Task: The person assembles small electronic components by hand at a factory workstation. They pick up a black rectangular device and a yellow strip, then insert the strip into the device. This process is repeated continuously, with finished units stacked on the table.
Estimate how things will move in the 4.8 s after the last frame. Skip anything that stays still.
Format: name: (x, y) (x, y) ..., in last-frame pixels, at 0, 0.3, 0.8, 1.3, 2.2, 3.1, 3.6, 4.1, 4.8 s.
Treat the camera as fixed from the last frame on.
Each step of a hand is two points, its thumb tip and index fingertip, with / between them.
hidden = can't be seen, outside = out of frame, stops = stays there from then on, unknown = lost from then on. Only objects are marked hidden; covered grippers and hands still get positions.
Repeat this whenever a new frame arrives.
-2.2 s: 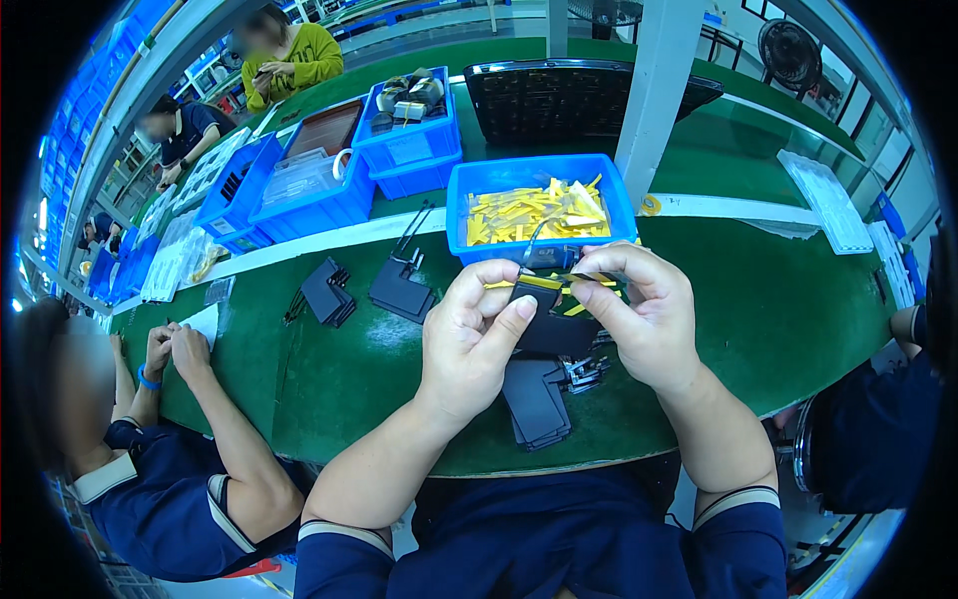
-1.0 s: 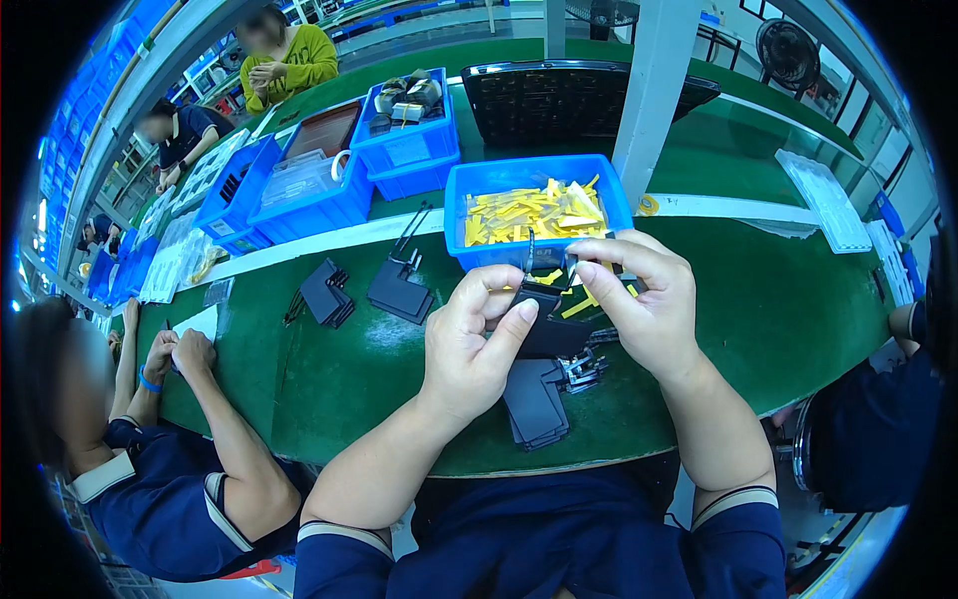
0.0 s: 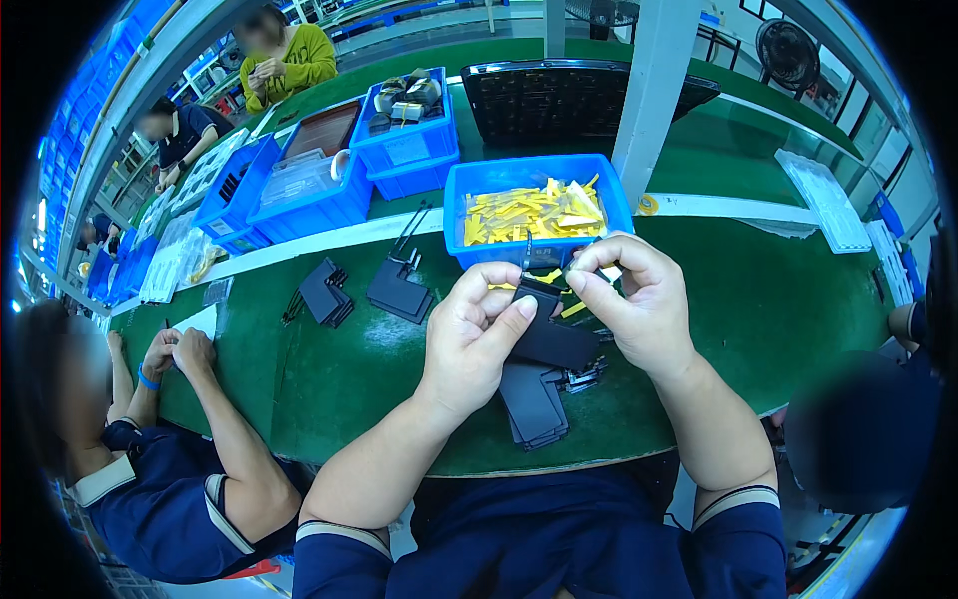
black L-shaped device with cable: (549, 335) (552, 347) (547, 344) (405, 289) (413, 280) (400, 290) stops
black L-shaped device with cable: (531, 398) (531, 398) (531, 398) (531, 398) (531, 398) (531, 398) (537, 350) (542, 355) (548, 350)
yellow-backed adhesive strip: (609, 274) (612, 271) (598, 261) (588, 253) (577, 271) (569, 260) (550, 298) (549, 305) (566, 292)
left hand: (528, 304)/(525, 277) (534, 316)/(534, 287) (530, 307)/(526, 277) (386, 251)/(383, 240) (434, 289)/(382, 239) (551, 377)/(528, 305) (552, 322)/(540, 298) (555, 326)/(546, 314) (553, 332)/(541, 301)
right hand: (578, 274)/(580, 277) (586, 288)/(580, 287) (573, 294)/(560, 274) (578, 261)/(565, 212) (562, 285)/(555, 227) (577, 265)/(575, 246) (565, 289)/(559, 275) (562, 298)/(555, 285) (555, 302)/(562, 289)

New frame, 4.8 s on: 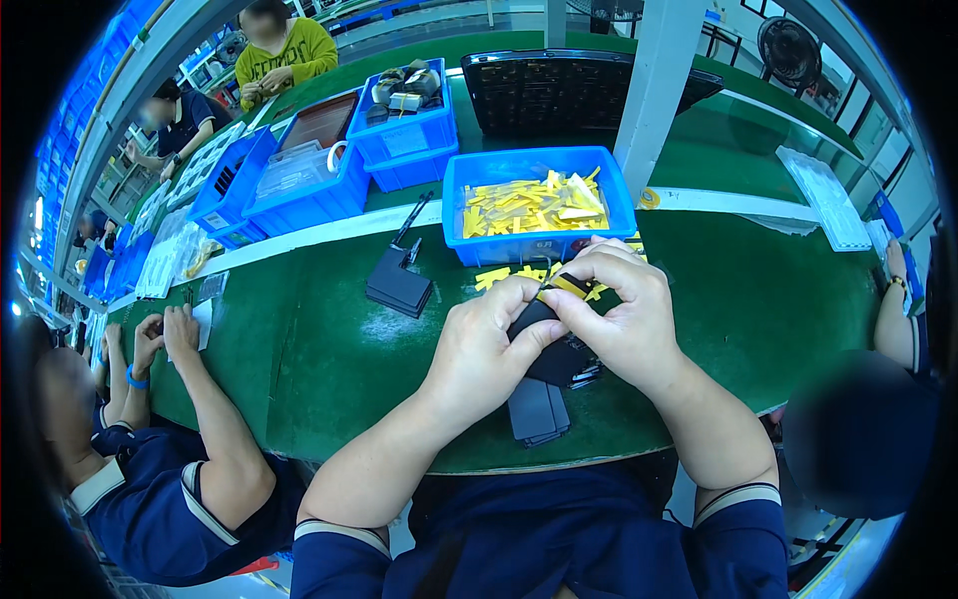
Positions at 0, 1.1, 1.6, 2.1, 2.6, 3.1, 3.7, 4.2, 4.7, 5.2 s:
black L-shaped device with cable: (551, 347) (544, 328) (549, 330) (546, 322) (547, 323) (537, 308) (543, 319) (546, 317) (555, 346) (550, 342)
yellow-backed adhesive strip: (567, 286) (541, 279) (539, 277) (536, 275) (540, 275) (565, 263) hidden hidden hidden hidden
left hand: (554, 328)/(542, 295) (536, 314)/(517, 277) (546, 321)/(530, 256) (532, 299)/(520, 267) (535, 300)/(520, 271) (519, 283)/(504, 262) (530, 301)/(516, 273) (527, 297)/(514, 272) (533, 305)/(535, 278) (529, 297)/(531, 271)
right hand: (556, 296)/(563, 283) (559, 311)/(561, 302) (562, 315)/(565, 306) (576, 278)/(581, 268) (570, 281)/(579, 269) (587, 275)/(593, 261) (583, 257)/(574, 245) (581, 264)/(580, 261) (584, 285)/(574, 269) (578, 288)/(567, 267)

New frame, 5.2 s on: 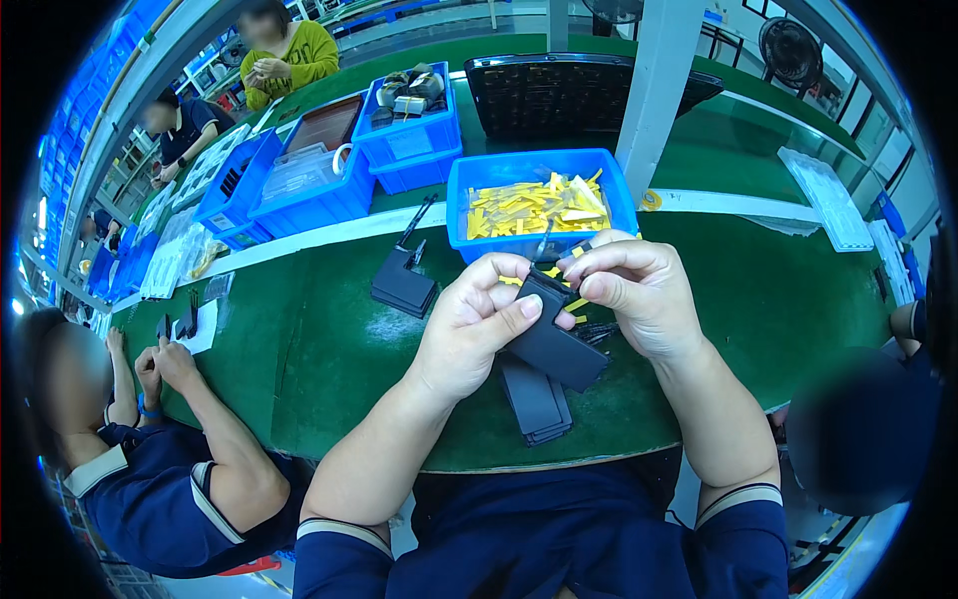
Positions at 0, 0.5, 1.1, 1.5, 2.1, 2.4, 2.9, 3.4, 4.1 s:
black L-shaped device with cable: (551, 338) (404, 276) stops
black L-shaped device with cable: (537, 400) (537, 400) (537, 400) (537, 400) (539, 347) (544, 347) (547, 345) (552, 344) (549, 330)
yellow-backed adhesive strip: hidden (571, 251) (537, 289) (564, 263) (549, 292) (552, 294) (555, 297) (548, 292) (539, 284)
left hand: (532, 296)/(534, 271) (390, 236)/(387, 224) (524, 295)/(528, 260) (507, 319)/(495, 291) (542, 312)/(540, 288) (541, 308)/(542, 294) (543, 311)/(543, 298) (552, 317)/(545, 298) (538, 306)/(528, 275)
right hand: (579, 287)/(569, 267) (584, 258)/(560, 229) (553, 296)/(540, 261) (577, 268)/(577, 255) (564, 284)/(559, 267) (566, 288)/(561, 273) (569, 288)/(565, 279) (558, 295)/(564, 291) (571, 296)/(575, 285)

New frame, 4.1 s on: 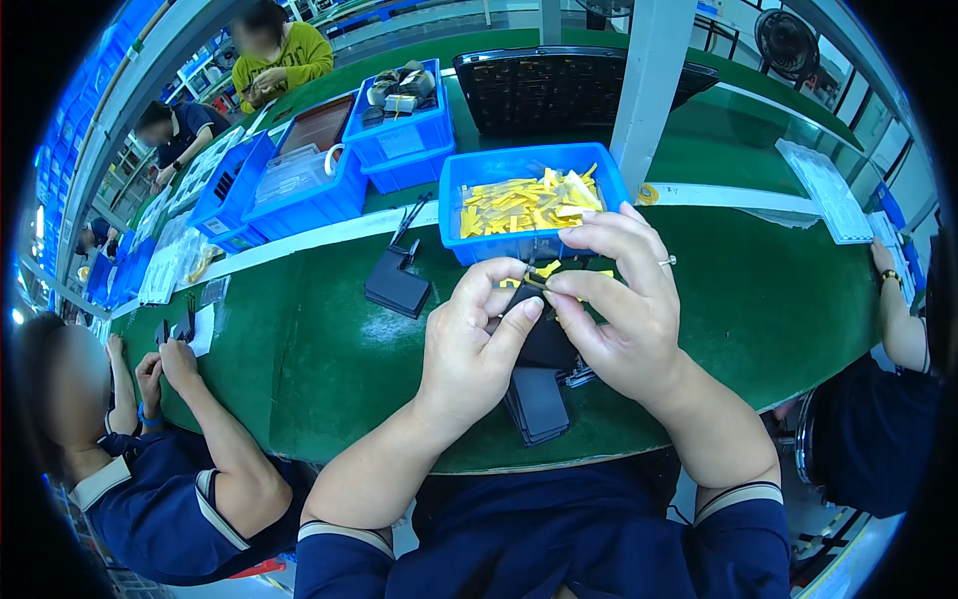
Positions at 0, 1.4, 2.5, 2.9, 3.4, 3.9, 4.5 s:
black L-shaped device with cable: (542, 332) (542, 323) (536, 315) (534, 310) (535, 333) (534, 319) (536, 326)
yellow-backed adhesive strip: (533, 283) (532, 277) (540, 280) (531, 276) (537, 304) hidden hidden
left hand: (532, 306)/(522, 274) (524, 297)/(516, 268) (536, 306)/(520, 274) (525, 301)/(509, 268) (529, 298)/(523, 271) (516, 295)/(506, 269) (521, 291)/(516, 270)
right hand: (566, 295)/(569, 284) (578, 281)/(585, 270) (567, 286)/(575, 281) (568, 290)/(577, 284) (554, 322)/(565, 319) (578, 259)/(577, 234) (574, 266)/(572, 257)

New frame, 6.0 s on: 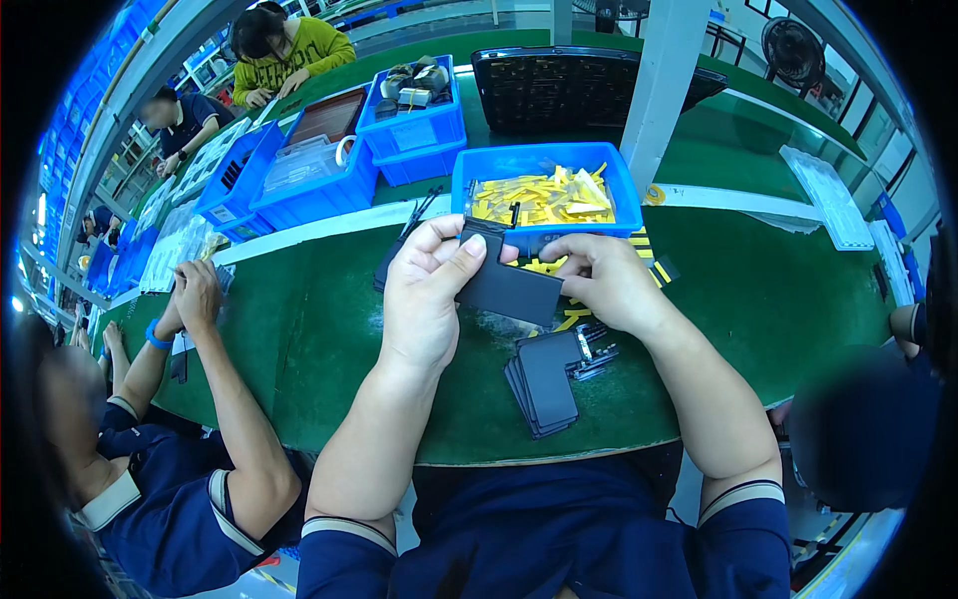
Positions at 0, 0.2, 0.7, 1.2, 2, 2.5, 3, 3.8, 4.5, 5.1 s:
black L-shaped device with cable: (504, 285) (508, 285) (531, 301) (556, 328) (558, 336) (558, 333) (556, 328) (556, 332) (553, 338) (553, 305)
left hand: (481, 239)/(480, 221) (482, 239)/(482, 222) (516, 267)/(512, 247) (556, 299)/(545, 269) (548, 312)/(543, 282) (542, 312)/(545, 279) (553, 304)/(548, 280) (547, 299)/(545, 287) (553, 302)/(551, 283) (552, 300)/(537, 280)
right hand: (557, 284)/(552, 273) (543, 299)/(547, 294) (583, 252)/(578, 238) (575, 286)/(579, 268) (569, 297)/(571, 289) (586, 299)/(578, 284) (577, 294)/(578, 282) (565, 309)/(574, 298) (565, 309)/(568, 284) (564, 285)/(557, 272)

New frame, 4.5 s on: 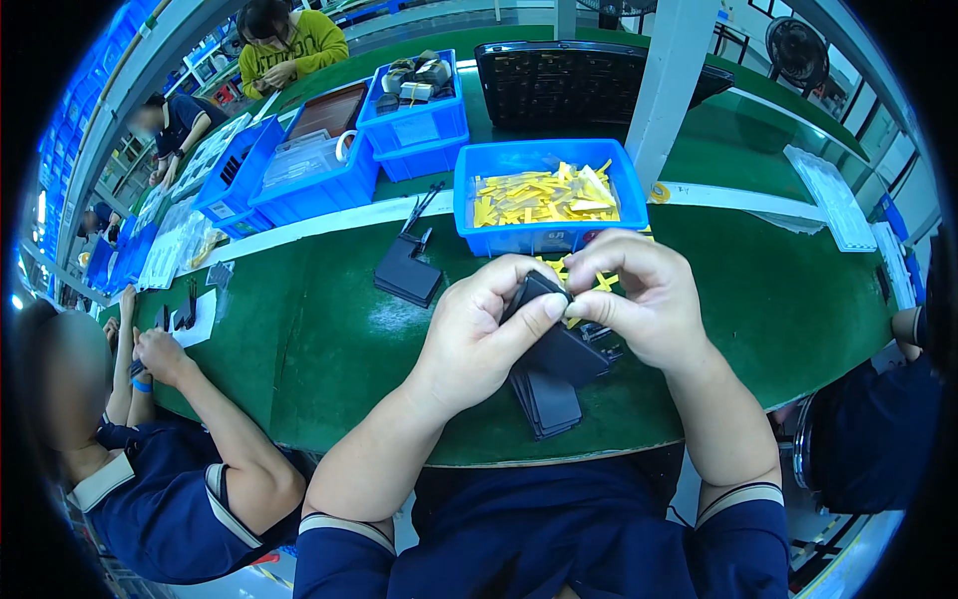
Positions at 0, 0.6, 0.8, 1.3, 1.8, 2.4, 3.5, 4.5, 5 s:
black L-shaped device with cable: (557, 338) (557, 305) (558, 299) (567, 305) (567, 308) (566, 309) (558, 321) (548, 328) (348, 257)
left hand: (557, 302)/(556, 282) (556, 299)/(541, 279) (552, 294)/(541, 275) (563, 296)/(550, 270) (543, 292)/(544, 280) (548, 292)/(544, 280) (530, 294)/(525, 288) (521, 292)/(522, 293) (316, 245)/(324, 248)
right hand: (570, 310)/(573, 284) (569, 285)/(562, 271) (566, 278)/(559, 268) (575, 273)/(570, 264) (573, 278)/(571, 271) (575, 285)/(572, 276) (574, 293)/(568, 268) (577, 294)/(574, 286) (555, 300)/(552, 240)

